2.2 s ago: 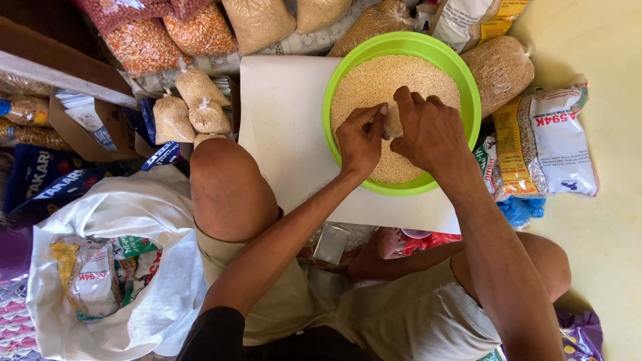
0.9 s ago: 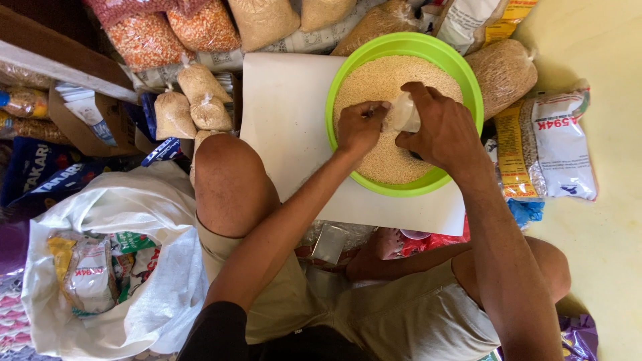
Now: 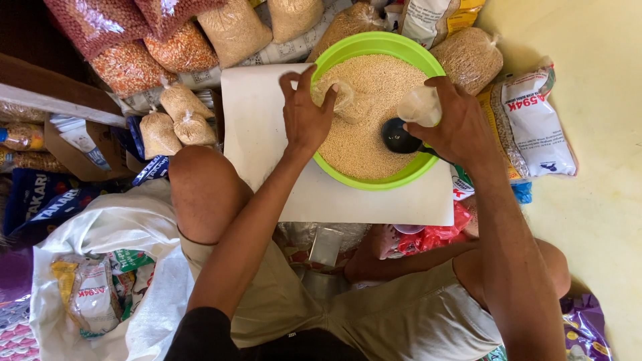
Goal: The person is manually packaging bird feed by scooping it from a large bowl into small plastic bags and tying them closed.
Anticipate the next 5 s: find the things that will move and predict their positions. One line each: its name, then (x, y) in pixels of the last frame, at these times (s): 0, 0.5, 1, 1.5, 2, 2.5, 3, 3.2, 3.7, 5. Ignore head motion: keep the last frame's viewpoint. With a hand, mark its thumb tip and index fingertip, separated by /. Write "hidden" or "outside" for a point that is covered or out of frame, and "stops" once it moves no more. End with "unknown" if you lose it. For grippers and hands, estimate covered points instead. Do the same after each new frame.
small clear plastic cup: (419, 107) (373, 133) (358, 144) (364, 140) (370, 142) (372, 135) (379, 142) (382, 142) (380, 143) (371, 137)
black plastic ladle: (400, 136) (400, 136) (400, 130) (389, 133) (409, 134) (418, 132) (409, 132) (406, 130) (398, 129) (411, 129)
left hand: (333, 90)/(313, 68) (360, 108)/(374, 128) (352, 124)/(353, 132) (355, 121)/(363, 133) (358, 119)/(367, 134) (358, 118)/(370, 123) (370, 120)/(378, 133) (371, 121)/(378, 133) (367, 121)/(375, 136) (356, 117)/(366, 134)
right hand: (413, 130)/(428, 84) (384, 138)/(389, 112) (419, 132)/(433, 118) (406, 135)/(408, 132) (431, 137)/(435, 139) (445, 139)/(447, 140) (429, 131)/(437, 134) (432, 131)/(437, 133) (423, 133)/(433, 134) (436, 132)/(442, 134)

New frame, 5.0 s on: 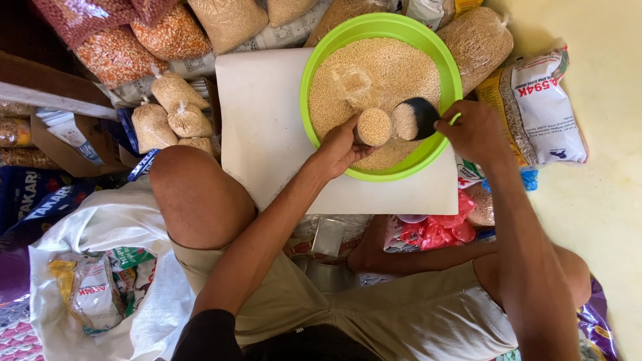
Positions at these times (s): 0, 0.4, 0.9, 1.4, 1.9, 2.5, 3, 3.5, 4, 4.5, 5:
small clear plastic cup: (373, 127) (381, 130) (388, 129) (382, 131) (384, 142) (376, 137) (384, 138) (386, 131) (386, 127) (393, 127) (400, 127)
black plastic ladle: (415, 119) (410, 117) (416, 106) (406, 127) (394, 128) (398, 129) (401, 121) (425, 107) (400, 116) stops
left hand: (357, 107)/(367, 125) (365, 111)/(375, 128) (367, 110)/(378, 129) (367, 110)/(380, 129) (373, 118)/(382, 133) (371, 112)/(381, 130) (372, 112)/(382, 131) (371, 112)/(379, 130) (369, 108)/(379, 127) (374, 108)/(385, 135) (355, 91)/(349, 96)
right hand: (441, 121)/(448, 123) (437, 125)/(443, 122) (442, 121)/(441, 120) (435, 139)/(438, 135) (423, 139)/(426, 134) (427, 140)/(430, 136) (427, 135)/(431, 129) (447, 121)/(453, 118) (399, 133)/(417, 112) (374, 147)/(398, 109) (383, 144)/(407, 110)

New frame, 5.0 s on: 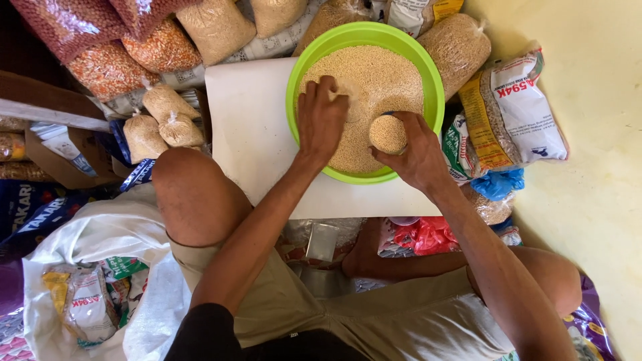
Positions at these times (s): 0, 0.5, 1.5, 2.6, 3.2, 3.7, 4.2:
small clear plastic cup: (387, 134) (393, 131) (375, 150) stops
small clear plastic bag of feed: (349, 102) (358, 105) (355, 108) (360, 104) (358, 110) (359, 111) (363, 111)
left hand: (343, 100)/(339, 105) (363, 90)/(321, 62) (349, 118)/(341, 106) (340, 94)/(344, 98) (350, 105)/(348, 98) (357, 103)/(348, 99) (358, 100)/(352, 99)
right hand: (372, 151)/(394, 117) (383, 153)/(399, 112) (369, 167)/(378, 134) (373, 101)/(378, 96) (369, 116)/(367, 108) (373, 114)/(367, 118) (370, 114)/(372, 109)

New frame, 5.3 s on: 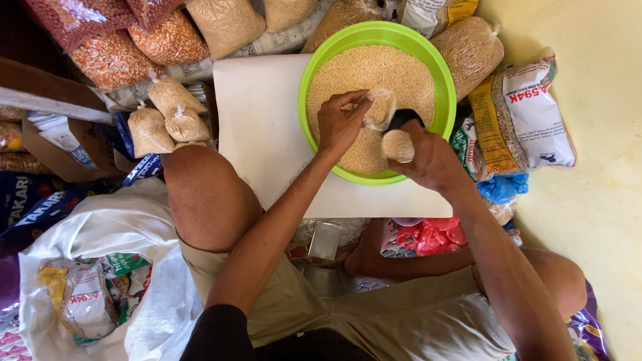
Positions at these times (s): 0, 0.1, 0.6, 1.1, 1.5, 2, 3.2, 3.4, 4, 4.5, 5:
small clear plastic cup: (398, 146) (406, 141) (414, 124) (406, 114) (399, 108) (396, 107) (432, 100) (426, 116) (403, 127) (360, 130) (356, 129)
small clear plastic bag of feed: (378, 108) (378, 108) (383, 107) (374, 105) (369, 108) (367, 108) (365, 99) (369, 95) (371, 90) stops
black plastic ladle: (405, 120) (405, 120) (405, 120) (405, 120) (405, 120) (405, 120) (405, 120) (405, 120) (405, 120) (405, 120) (420, 102)
left hand: (371, 101)/(368, 93) (372, 98)/(369, 91) (377, 98)/(373, 91) (376, 97)/(374, 91) (377, 95)/(375, 90) (377, 93)/(375, 88) (367, 84)/(371, 85) (365, 74)/(368, 71) (358, 74)/(347, 72) (355, 105)/(359, 122) (351, 106)/(351, 122)
right hand: (387, 163)/(405, 136) (395, 158)/(412, 128) (401, 142)/(419, 106) (399, 131)/(416, 96) (396, 126)/(413, 92) (398, 127)/(408, 86) (422, 120)/(449, 82) (419, 137)/(439, 99) (398, 147)/(415, 113) (398, 124)/(416, 111) (442, 115)/(451, 101)

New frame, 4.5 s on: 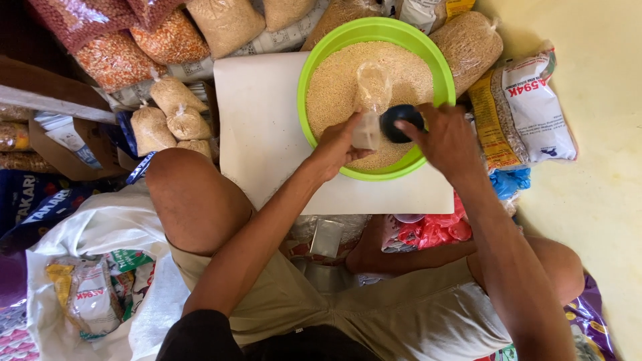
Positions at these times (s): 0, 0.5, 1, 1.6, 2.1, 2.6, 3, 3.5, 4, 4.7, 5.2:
small clear plastic cup: (366, 131) (362, 131) (365, 132) (365, 128) (359, 125) (365, 128) (363, 127) (361, 126) (361, 125) (360, 123) (353, 109)
black plastic ladle: (401, 123) (426, 103) (396, 135) (404, 142) (397, 138) (376, 127) (369, 126) (366, 122) (361, 120) (352, 111) (377, 107)
left hand: (361, 107)/(365, 124) (356, 108)/(357, 123) (354, 108)/(362, 125) (352, 104)/(362, 123) (343, 103)/(353, 111) (348, 104)/(360, 115) (346, 103)/(357, 114) (343, 103)/(356, 114) (341, 105)/(357, 116) (340, 106)/(360, 120) (331, 94)/(352, 107)
right hand: (403, 126)/(421, 113) (448, 117)/(457, 102) (419, 136)/(424, 137) (430, 145)/(429, 145) (420, 137)/(426, 141) (408, 127)/(412, 131) (405, 123)/(409, 128) (399, 121)/(410, 128) (397, 120)/(404, 128) (395, 115)/(398, 124) (416, 119)/(424, 119)

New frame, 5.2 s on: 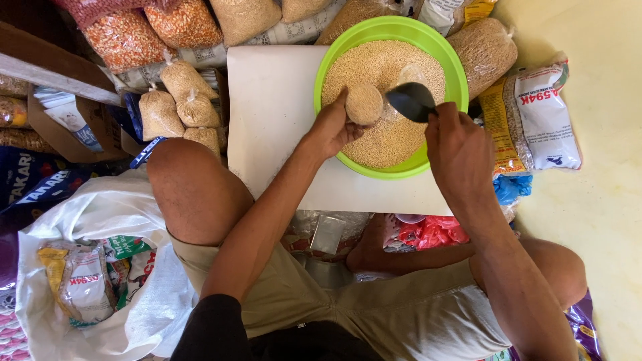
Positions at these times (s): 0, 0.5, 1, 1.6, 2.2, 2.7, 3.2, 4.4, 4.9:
small clear plastic cup: (363, 104) (363, 104) (366, 112) (372, 122) (370, 116) (368, 121) (371, 121) (364, 107) (368, 115)
black plastic ladle: (411, 101) (389, 143) (409, 130) (392, 113) (408, 108) (388, 123) (386, 86) (408, 120) (401, 147)
left hand: (342, 88)/(361, 102) (346, 83)/(361, 101) (352, 93)/(357, 107) (360, 101)/(364, 119) (359, 95)/(359, 116) (363, 100)/(363, 121) (358, 102)/(360, 119) (351, 99)/(365, 102) (353, 97)/(362, 115)
right hand: (432, 117)/(440, 118) (412, 146)/(419, 145) (437, 135)/(442, 136) (421, 125)/(425, 122) (439, 122)/(439, 122) (418, 130)/(422, 128) (419, 98)/(420, 95) (443, 127)/(444, 123) (429, 143)/(438, 146)

